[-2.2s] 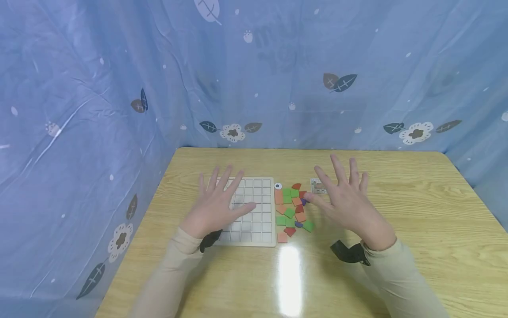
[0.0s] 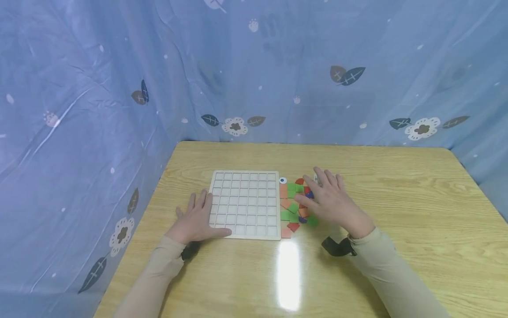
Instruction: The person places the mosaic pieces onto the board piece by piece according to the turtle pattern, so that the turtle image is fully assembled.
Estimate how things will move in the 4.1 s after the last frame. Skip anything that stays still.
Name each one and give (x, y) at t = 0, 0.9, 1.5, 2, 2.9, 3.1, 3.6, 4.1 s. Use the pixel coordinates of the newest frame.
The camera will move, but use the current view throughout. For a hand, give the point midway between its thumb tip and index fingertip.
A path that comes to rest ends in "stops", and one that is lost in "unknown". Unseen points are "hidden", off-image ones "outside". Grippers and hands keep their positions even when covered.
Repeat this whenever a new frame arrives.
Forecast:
white eye tile: (283, 180) (283, 180) (283, 177) (284, 173) (273, 173) (264, 175) (240, 175) (222, 178)
right hand: (302, 188) (284, 177) (282, 178) (283, 176) (272, 174) (263, 176) (237, 176) (220, 180)

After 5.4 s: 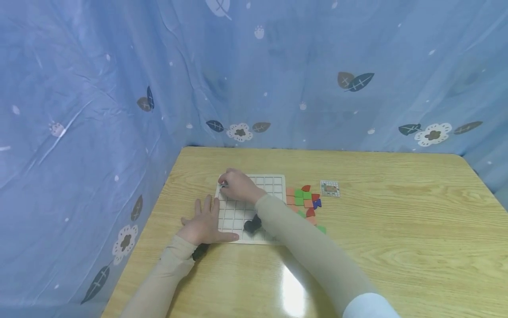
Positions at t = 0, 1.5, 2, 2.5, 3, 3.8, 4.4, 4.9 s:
right hand: (220, 187) (267, 190) (290, 181) (305, 177) (307, 187) (308, 191) stops

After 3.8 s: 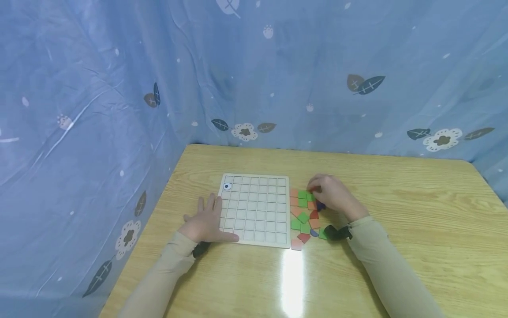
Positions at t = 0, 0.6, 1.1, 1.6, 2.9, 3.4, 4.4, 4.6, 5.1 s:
red quarter-circle tile: (312, 189) (314, 188) (315, 190) (310, 187) (260, 190) (247, 187) (237, 185) stops
right hand: (312, 193) (313, 192) (311, 194) (307, 191) (258, 196) (245, 193) (234, 191) stops

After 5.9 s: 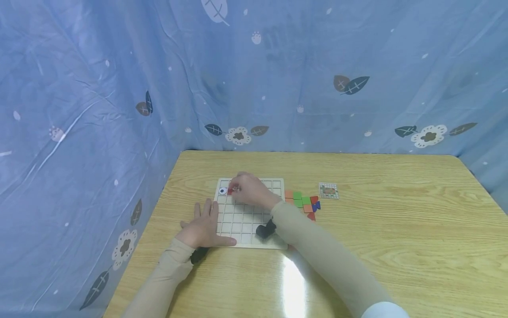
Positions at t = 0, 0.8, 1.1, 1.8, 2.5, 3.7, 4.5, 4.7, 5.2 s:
right hand: (232, 193) (253, 196) (261, 197) (281, 190) (293, 189) (296, 195) stops

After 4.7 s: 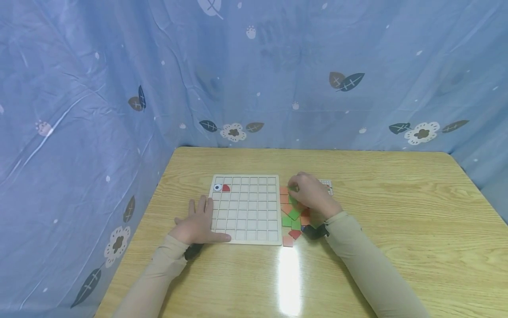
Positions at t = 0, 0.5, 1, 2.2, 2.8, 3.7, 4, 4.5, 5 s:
green square tile: (294, 189) (293, 189) (292, 188) (247, 194) (220, 194) (212, 194) (212, 193) (213, 193) (216, 195)
right hand: (291, 190) (290, 191) (290, 192) (245, 198) (217, 199) (207, 199) (207, 197) (208, 197) (212, 200)

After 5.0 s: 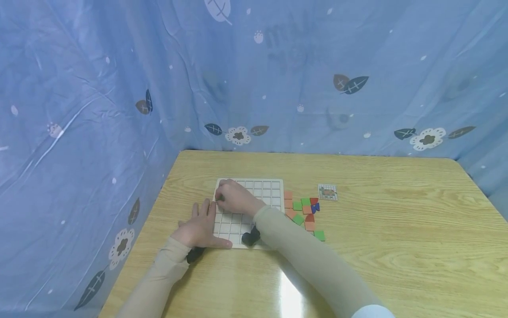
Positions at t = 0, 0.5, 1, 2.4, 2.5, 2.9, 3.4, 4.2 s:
right hand: (217, 203) (231, 194) (264, 191) (298, 213) stops

